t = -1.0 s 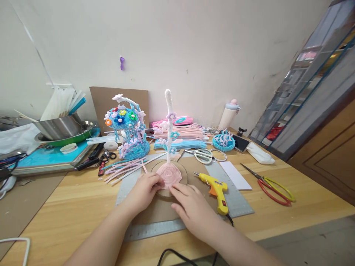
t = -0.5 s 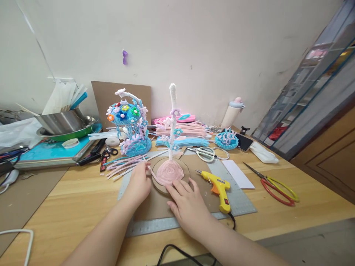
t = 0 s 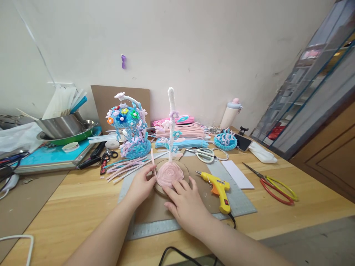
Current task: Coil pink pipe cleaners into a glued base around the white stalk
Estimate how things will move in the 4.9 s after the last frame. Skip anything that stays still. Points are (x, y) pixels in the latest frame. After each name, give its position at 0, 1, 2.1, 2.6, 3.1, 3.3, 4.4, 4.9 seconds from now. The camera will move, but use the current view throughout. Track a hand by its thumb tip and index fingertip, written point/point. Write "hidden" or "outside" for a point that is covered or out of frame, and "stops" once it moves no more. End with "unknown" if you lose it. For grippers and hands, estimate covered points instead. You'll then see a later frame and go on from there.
round base with pink coil and white stalk: (170, 174) (170, 174) (172, 183) (170, 182) (167, 183) (166, 182) (162, 176) (165, 175)
yellow hot glue gun: (219, 188) (219, 188) (219, 188) (219, 188) (219, 188) (219, 188) (222, 182) (240, 180)
pink pipe cleaner: (154, 164) (152, 168) (153, 198) (156, 191) (185, 183) (193, 209) (194, 209) (201, 205)
left hand: (155, 177)/(158, 166) (157, 178)/(156, 166) (161, 196)/(160, 189) unknown
right hand: (165, 202)/(162, 187) (165, 202)/(161, 186) (190, 172)/(190, 166) (197, 196)/(192, 184) (187, 191)/(181, 172) (193, 210)/(182, 185) (221, 185)/(230, 196) (239, 190)/(236, 190)

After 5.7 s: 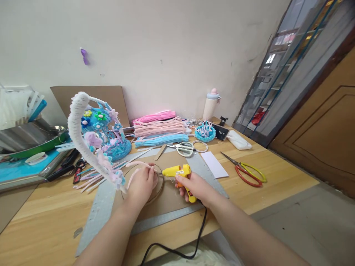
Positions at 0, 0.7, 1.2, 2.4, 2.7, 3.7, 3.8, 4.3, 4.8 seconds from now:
yellow hot glue gun: (181, 174) (176, 173) (177, 176) (178, 188) (169, 202) (197, 176) (194, 175) stops
pink pipe cleaner: (141, 164) (141, 162) (141, 162) (141, 162) (140, 162) (146, 169) (146, 169) (174, 198) (173, 208)
left hand: (152, 167)/(154, 168) (151, 166)/(154, 170) (152, 167)/(154, 170) (151, 167)/(154, 169) (151, 167)/(155, 171) (152, 169)/(157, 177) (154, 171)/(157, 178) (153, 183)/(158, 173) (145, 210)/(146, 191)
right hand: (175, 177)/(176, 183) (169, 174)/(173, 181) (170, 178)/(175, 183) (172, 193)/(176, 199) (169, 209)/(172, 208) (200, 173)/(208, 187) (186, 177)/(186, 181) (163, 185)/(156, 182) (163, 192)/(156, 189)

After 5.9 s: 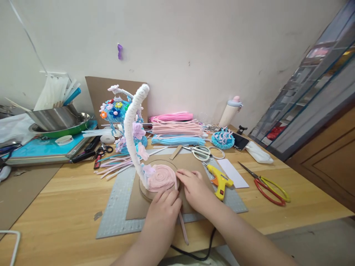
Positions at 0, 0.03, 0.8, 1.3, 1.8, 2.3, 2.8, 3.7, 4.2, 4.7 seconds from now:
pink pipe cleaner: (182, 222) (182, 222) (185, 220) (178, 213) (176, 214) (172, 194) (168, 192) (167, 193) (161, 199) (170, 183)
left hand: (175, 206)/(182, 206) (175, 206)/(182, 205) (177, 208)/(182, 208) (171, 209)/(183, 204) (171, 208)/(181, 204) (161, 212)/(176, 209) (154, 208)/(171, 204) (157, 205)/(167, 207) (151, 202)/(159, 198) (164, 194)/(173, 186)
right hand: (188, 185)/(174, 175) (187, 185)/(173, 175) (188, 186)/(174, 178) (187, 187)/(173, 178) (181, 183)/(174, 178) (179, 184)/(174, 179) (177, 184)/(173, 179) stops

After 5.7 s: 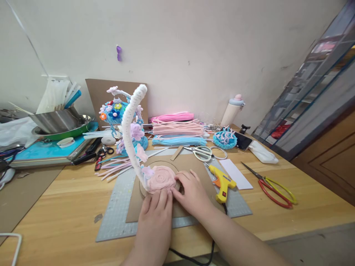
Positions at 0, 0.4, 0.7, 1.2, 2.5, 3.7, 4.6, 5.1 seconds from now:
right hand: (174, 187)/(174, 183) (181, 183)/(176, 177) (185, 181)/(178, 168) (181, 185)/(174, 168) (171, 162)/(170, 151) (180, 177)/(174, 164) (180, 196)/(174, 181) (186, 197)/(173, 179)

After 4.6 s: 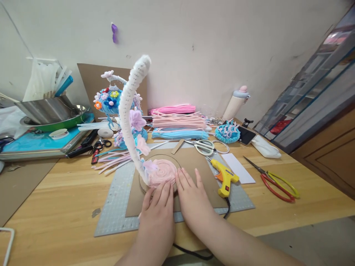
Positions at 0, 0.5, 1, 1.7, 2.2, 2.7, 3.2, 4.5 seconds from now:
right hand: (182, 191)/(175, 175) (188, 191)/(174, 173) (190, 195)/(185, 175) (204, 196)/(199, 187) (211, 178)/(204, 176) (192, 182)/(175, 164) (188, 173)/(179, 174) (189, 174)/(174, 168)

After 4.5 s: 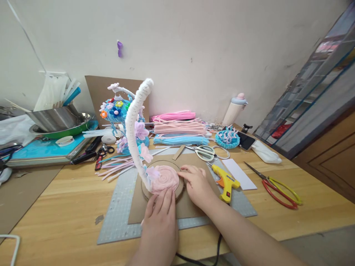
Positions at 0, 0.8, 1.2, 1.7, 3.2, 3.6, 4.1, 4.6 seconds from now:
right hand: (190, 180)/(175, 174) (191, 181)/(178, 180) (179, 178)/(176, 180) (183, 172)/(181, 175) (185, 184)/(173, 170) (189, 185)/(177, 170) (191, 186)/(178, 177) (178, 192)/(170, 185)

